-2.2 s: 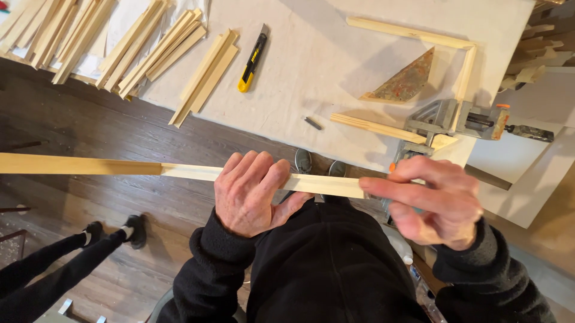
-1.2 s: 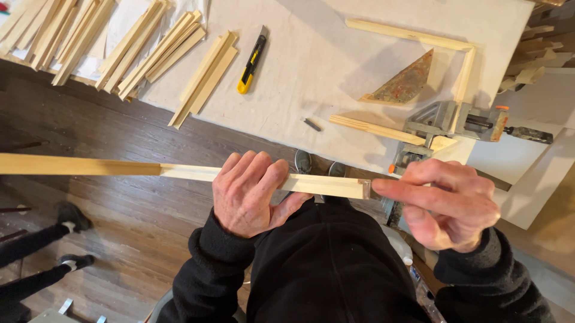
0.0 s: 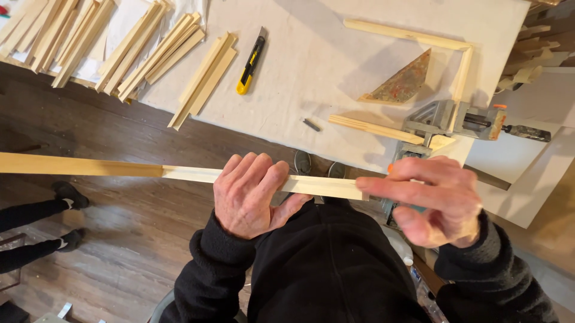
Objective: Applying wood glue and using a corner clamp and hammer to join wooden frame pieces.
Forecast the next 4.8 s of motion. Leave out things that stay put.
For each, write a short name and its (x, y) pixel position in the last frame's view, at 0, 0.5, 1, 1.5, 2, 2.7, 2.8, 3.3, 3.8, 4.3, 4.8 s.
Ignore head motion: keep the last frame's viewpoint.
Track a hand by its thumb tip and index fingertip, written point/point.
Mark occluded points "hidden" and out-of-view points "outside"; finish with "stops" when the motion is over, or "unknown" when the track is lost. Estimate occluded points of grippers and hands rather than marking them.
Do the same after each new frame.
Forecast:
L-shaped wooden frame half: (165, 171) (161, 174) (162, 174) (235, 172) (283, 201) (248, 202) (242, 203) (233, 204) (232, 207) stops
left hand: (312, 192)/(281, 173) (311, 192)/(277, 173) (311, 190)/(278, 175) (210, 245)/(237, 215) (22, 245)/(134, 237) (312, 197)/(340, 168) (309, 198)/(339, 171) (304, 205)/(337, 175) (308, 209)/(339, 181) stops
right hand: (396, 199)/(373, 174) (406, 208)/(381, 180) (408, 218)/(380, 196) (392, 113)/(406, 67) (377, 147)/(403, 72) (341, 190)/(383, 121) (363, 190)/(395, 133) (391, 190)/(378, 177) (395, 189)/(382, 175) (392, 186)/(381, 174) (403, 199)/(385, 189)

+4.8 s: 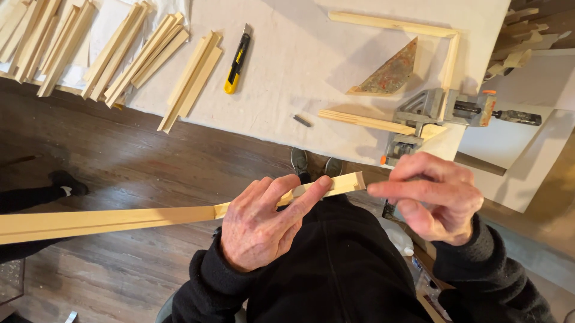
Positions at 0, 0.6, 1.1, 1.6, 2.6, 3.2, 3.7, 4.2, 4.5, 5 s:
L-shaped wooden frame half: (217, 212) (215, 211) (215, 212) (217, 210) (216, 210) (218, 210) (204, 188) (212, 171) (214, 151) (249, 151)
left hand: (297, 212)/(326, 179) (296, 208)/(324, 176) (298, 209)/(324, 179) (298, 213)/(328, 178) (299, 209)/(326, 181) (297, 207)/(325, 176) (264, 170)/(281, 145) (272, 152)/(289, 125) (276, 162)/(293, 141) (179, 101)/(191, 47)
right hand: (396, 192)/(377, 183) (395, 197)/(376, 186) (391, 192)/(372, 181) (392, 194)/(371, 180) (406, 198)/(376, 168) (423, 208)/(381, 173) (321, 185)/(313, 172) (301, 192)/(297, 181) (342, 157)/(338, 145) (376, 147)/(405, 99)

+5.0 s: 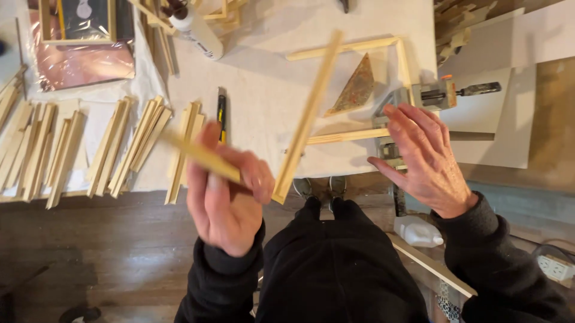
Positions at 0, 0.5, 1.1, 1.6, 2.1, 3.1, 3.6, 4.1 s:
L-shaped wooden frame half: (279, 196) (290, 168) (295, 131) (294, 146) (305, 125) stops
paint-stained triangular plate: (355, 90) (355, 90) (355, 90) (355, 90) (355, 90) (402, 95) (415, 88) (416, 91)
left hand: (213, 172)/(215, 130) (254, 95)/(263, 67) (272, 105)/(268, 93) (286, 105)/(281, 99) (342, 94)/(338, 77) (391, 98)/(395, 79) (397, 101)/(390, 73) (347, 141)/(359, 124)
right hand: (375, 158)/(387, 115) (379, 146)/(373, 117) (375, 127)/(364, 101) (377, 125)/(369, 105) (409, 65)/(423, 43) (413, 66)/(423, 42) (434, 57)/(445, 28) (418, 106)/(400, 70)

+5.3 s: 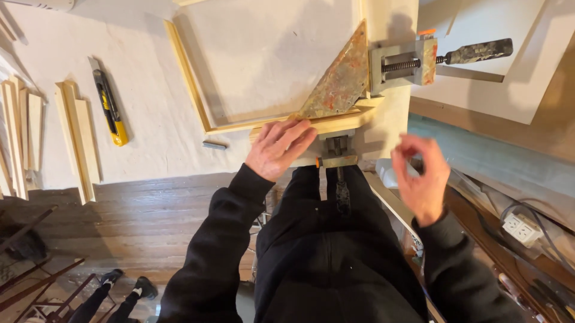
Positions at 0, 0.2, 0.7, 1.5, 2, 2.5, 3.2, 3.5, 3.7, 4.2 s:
L-shaped wooden frame half: (364, 5) (364, 5) (364, 5) (364, 5) (364, 5) (364, 5) (364, 5) (364, 5) (364, 5) outside
gray metal corner clamp: (377, 76) (377, 76) (377, 76) (363, 77) (364, 77) (371, 76) (370, 71) (368, 78) stops
left hand: (295, 145)/(313, 129) (297, 142)/(316, 126) (311, 136)/(327, 122) (327, 131)/(332, 123) (330, 132)/(335, 122) (330, 133)/(338, 125) (334, 131)/(337, 122) (342, 141)/(350, 115) (347, 141)/(354, 110) (345, 132)/(355, 102)
right hand: (395, 150)/(402, 139) (362, 191)/(373, 179) (328, 201)/(347, 186) (339, 195)/(325, 189) (342, 194)/(324, 197) (342, 200)/(327, 199) (344, 197)/(328, 195) (400, 129)/(396, 114) outside outside

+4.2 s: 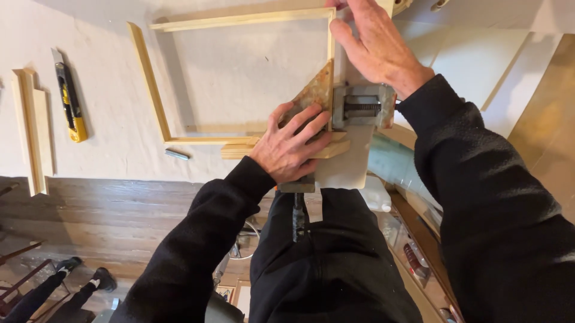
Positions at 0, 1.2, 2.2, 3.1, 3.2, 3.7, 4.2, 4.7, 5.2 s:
gray metal corner clamp: (341, 108) (341, 108) (351, 105) (345, 103) (343, 102) (339, 103) (336, 103) (350, 98) (337, 100)
left hand: (314, 161)/(327, 134) (319, 158)/(330, 134) (325, 160)/(332, 142) (317, 162)/(330, 134) (319, 157)/(331, 134) (315, 160)/(331, 131) (312, 159)/(325, 134) (306, 154)/(321, 103) (298, 153)/(310, 103)
right hand: (334, 23)/(332, 2) (427, 111)/(436, 85) (432, 109)/(442, 93) (434, 115)/(426, 89) (432, 114)/(424, 90) (422, 118)/(426, 107) (418, 112)/(434, 113) (372, 208)/(354, 200) (292, 212)/(311, 204)

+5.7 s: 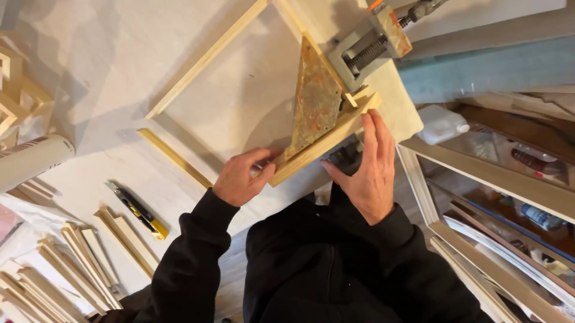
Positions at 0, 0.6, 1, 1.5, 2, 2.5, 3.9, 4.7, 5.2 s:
L-shaped wooden frame half: (210, 187) (210, 185) (205, 184) (204, 184) (196, 175) (192, 178) (190, 178) (190, 184) (193, 186)
straight pine spacer strip: (322, 143) (308, 160) (299, 161) (301, 163) (302, 165) (296, 166) (292, 166) (291, 169) (292, 172)
left hand: (272, 165)/(273, 147) (275, 168)/(282, 155) (273, 169)/(280, 155) (272, 170)/(280, 156) (267, 172)/(272, 159) (265, 173)/(272, 159) (263, 178)/(267, 167) stops
right hand: (326, 164)/(367, 114) (329, 167)/(350, 136) (327, 169)/(343, 138) (335, 171)/(353, 140) (369, 161)/(393, 140) (348, 159)/(383, 136) (372, 176)/(409, 148) (370, 170)/(354, 147) (366, 174)/(355, 151)

